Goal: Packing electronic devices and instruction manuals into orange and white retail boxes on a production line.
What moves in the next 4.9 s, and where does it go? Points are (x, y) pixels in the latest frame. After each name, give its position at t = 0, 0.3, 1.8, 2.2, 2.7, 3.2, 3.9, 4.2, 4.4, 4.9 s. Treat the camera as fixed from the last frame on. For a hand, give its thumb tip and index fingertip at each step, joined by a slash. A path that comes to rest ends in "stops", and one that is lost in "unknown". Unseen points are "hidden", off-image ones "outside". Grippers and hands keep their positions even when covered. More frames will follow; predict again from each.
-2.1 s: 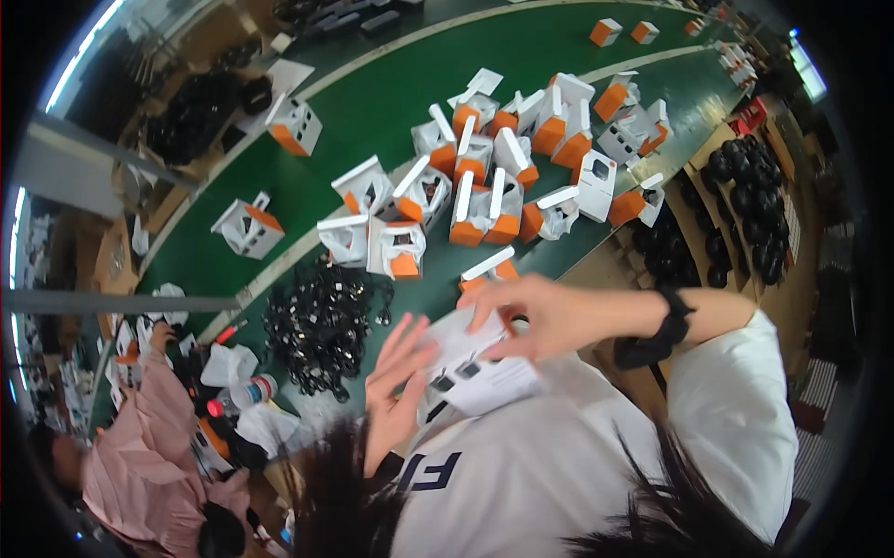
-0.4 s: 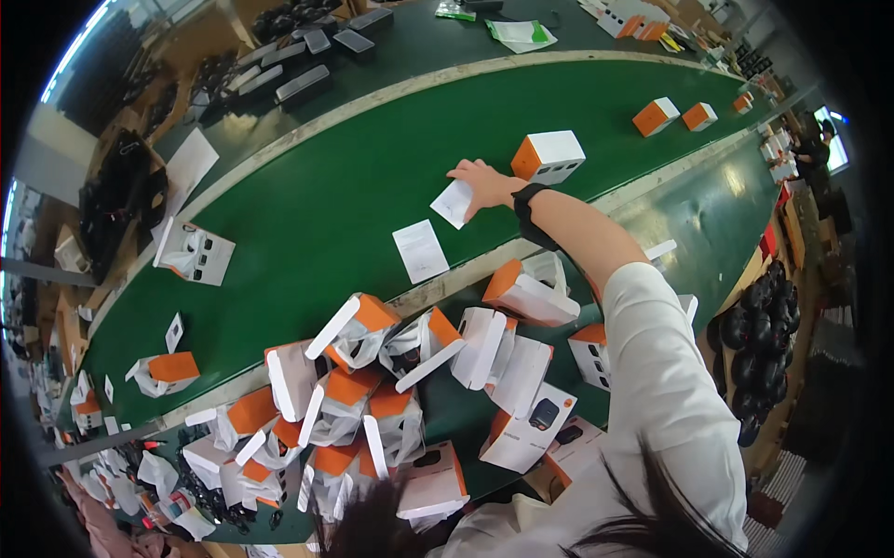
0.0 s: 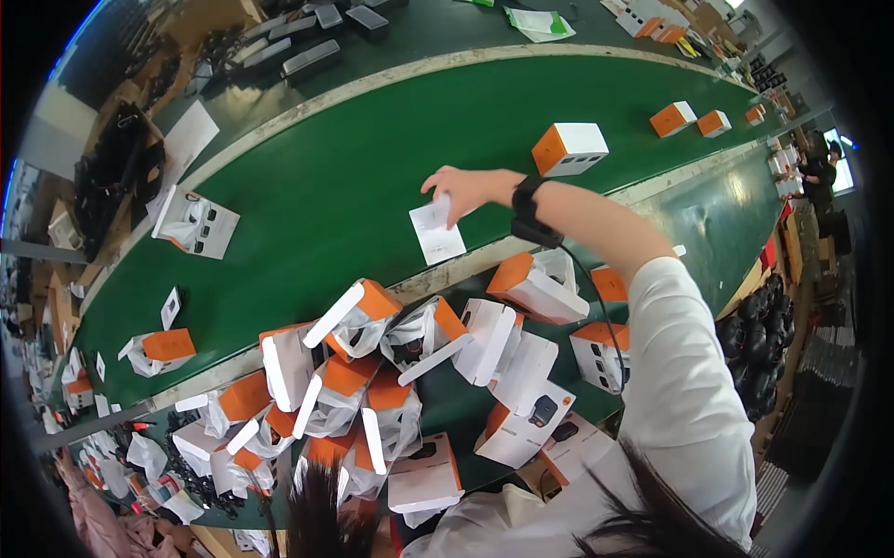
white instruction manual: (440, 211) (428, 222) (234, 539) hidden hidden hidden hidden hidden hidden hidden
white instruction manual: (439, 237) (431, 242) (234, 552) hidden hidden hidden hidden hidden hidden hidden
white instruction manual: hidden hidden hidden hidden hidden (206, 226) outside (219, 532) (218, 522) (216, 508)
left hand: outside outside (230, 551)/(235, 553) outside outside outside (229, 556)/(239, 557) outside (237, 557)/(244, 555) (206, 518)/(210, 517)
right hand: (451, 227)/(440, 203) (453, 234)/(432, 211) (230, 527)/(216, 487) (259, 301)/(253, 262) (248, 280)/(237, 252) (219, 250)/(228, 240) outside (210, 525)/(202, 519) (205, 516)/(195, 502) (183, 506)/(182, 478)

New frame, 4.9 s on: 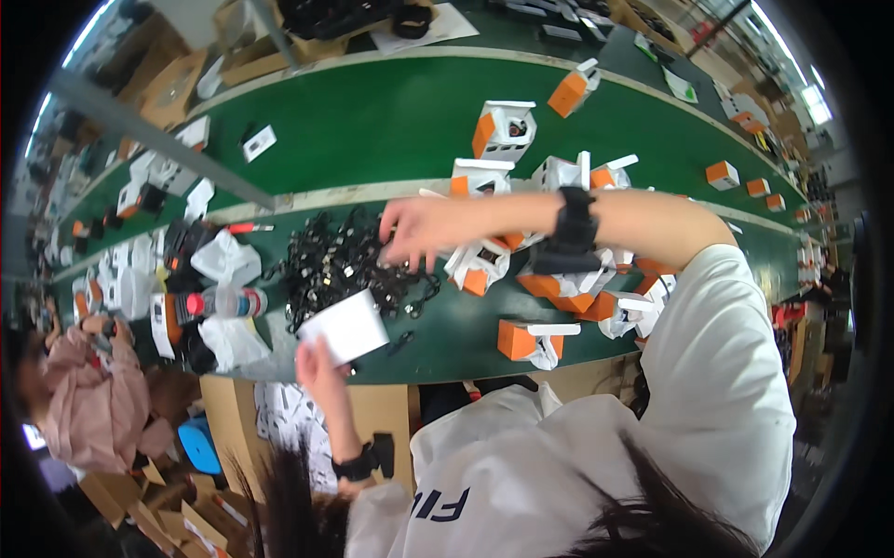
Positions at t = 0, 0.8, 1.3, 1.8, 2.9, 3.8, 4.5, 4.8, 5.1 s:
open orange and white box: (504, 131) (517, 126) (478, 317) (429, 355) (486, 334) stops
open orange and white box: (574, 89) (574, 89) (574, 89) (579, 92) hidden (583, 340) (593, 331) stops
orange and white retail box: (535, 342) (535, 342) (535, 342) (535, 342) (535, 342) (538, 331) (525, 322) (528, 327) (526, 334)
left hand: (317, 340)/(320, 342) (266, 387)/(264, 373) (465, 362)/(411, 292) (441, 364)/(396, 359) (508, 397)/(511, 366) (529, 347)/(528, 339) (515, 333)/(513, 334) (508, 330)/(505, 331) (512, 345)/(516, 335)
right hand: (393, 266)/(390, 243) (530, 114)/(524, 109) (558, 249)/(523, 219) (575, 102)/(604, 79) (776, 296)/(785, 256) (558, 358)/(591, 328) (537, 353)/(531, 326) (540, 346)/(540, 329) (529, 351)/(523, 336)

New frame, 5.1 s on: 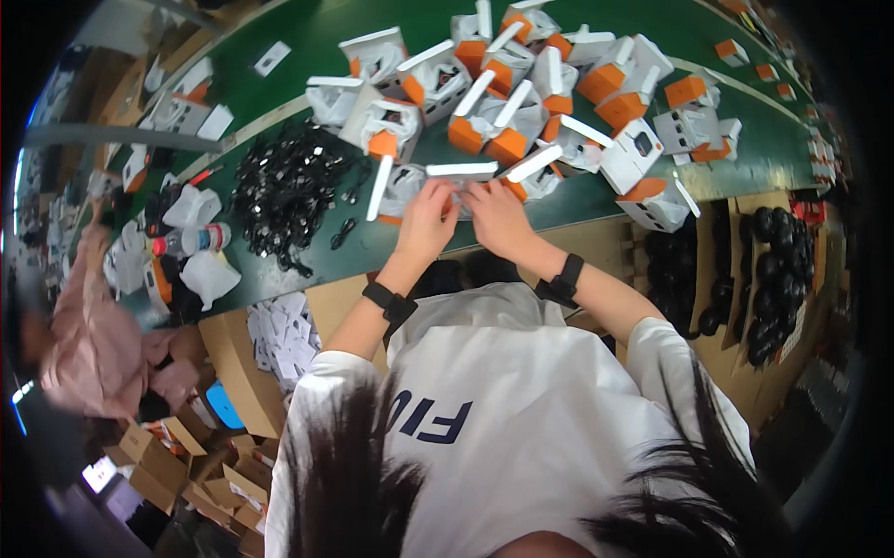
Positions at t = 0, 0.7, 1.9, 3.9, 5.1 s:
orange and white retail box: (461, 190) (466, 194) (459, 177) (460, 189) outside
coiled black cable: (342, 233) (360, 225) (468, 180) hidden hidden
left hand: (452, 206)/(453, 194) (356, 241)/(355, 237) (453, 194)/(455, 184) (445, 212)/(455, 192) (358, 209)/(337, 180)
right hand: (477, 214)/(465, 197) (481, 210)/(468, 196) (482, 209)/(479, 186) (479, 214)/(475, 203) outside

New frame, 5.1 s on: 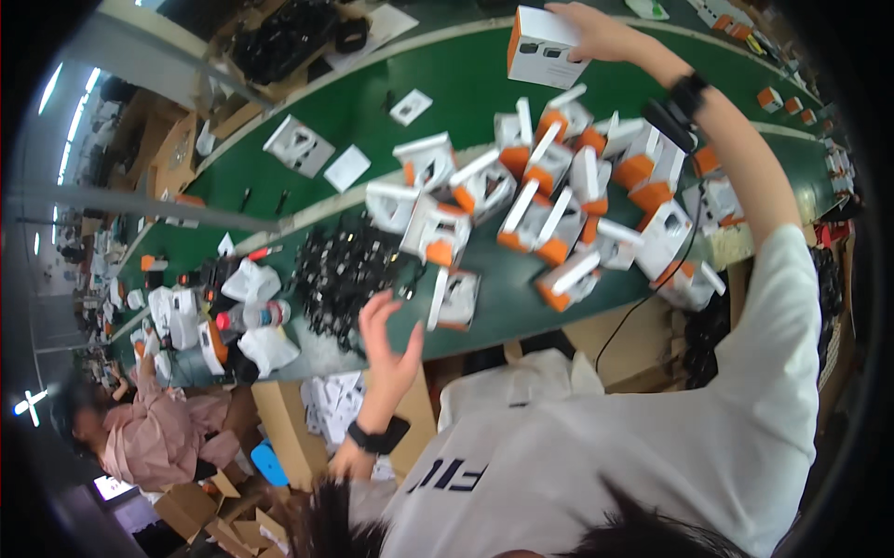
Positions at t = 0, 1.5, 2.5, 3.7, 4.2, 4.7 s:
orange and white retail box: (548, 47) (640, 63) stops
white instruction manual: (346, 169) (387, 179) (408, 137) hidden hidden hidden
manual with product picture: (409, 107) (443, 113) (372, 119) hidden hidden hidden
coiled black cable: (390, 99) (390, 99) hidden (426, 104) (449, 89) (359, 197)
coiled black cable: (282, 201) (282, 201) (282, 201) (329, 181) (312, 225) (295, 285)
coiled black cable: (244, 198) (244, 198) (244, 198) (244, 198) (283, 175) (292, 280)
left hand: (413, 329)/(394, 307) (383, 191)/(362, 176) (356, 127)/(348, 127) (339, 185)/(326, 185) (299, 182)/(291, 193) (308, 284)/(298, 285)
right hand: (559, 48)/(542, 12) (452, 119)/(445, 109) (369, 123)/(357, 118) (424, 107)/(427, 106) (445, 95)/(445, 96) (359, 175)/(367, 182)

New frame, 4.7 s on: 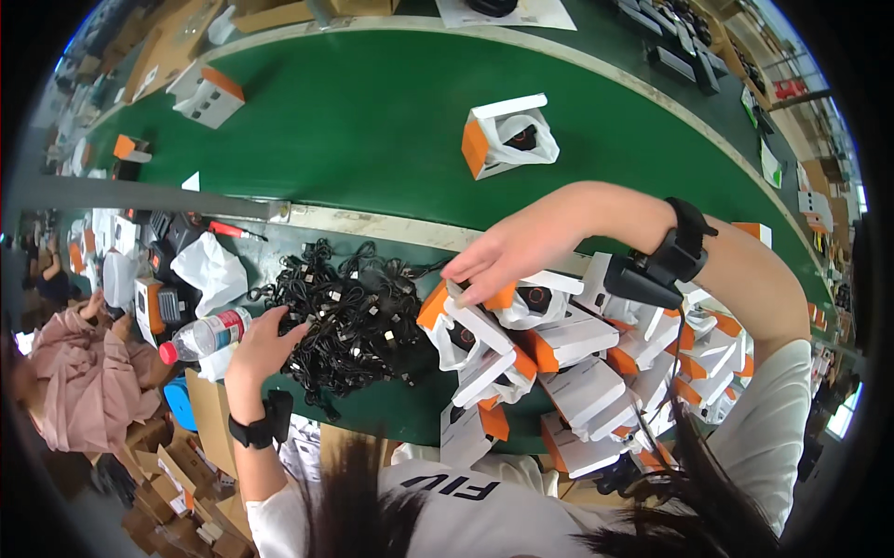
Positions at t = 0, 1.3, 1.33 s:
open orange and white box: (508, 137) (653, 549) outside
left hand: (304, 321)/(287, 306) outside/(730, 526) outside
right hand: (477, 281)/(460, 254) (775, 494)/(749, 503) (756, 539)/(731, 547)

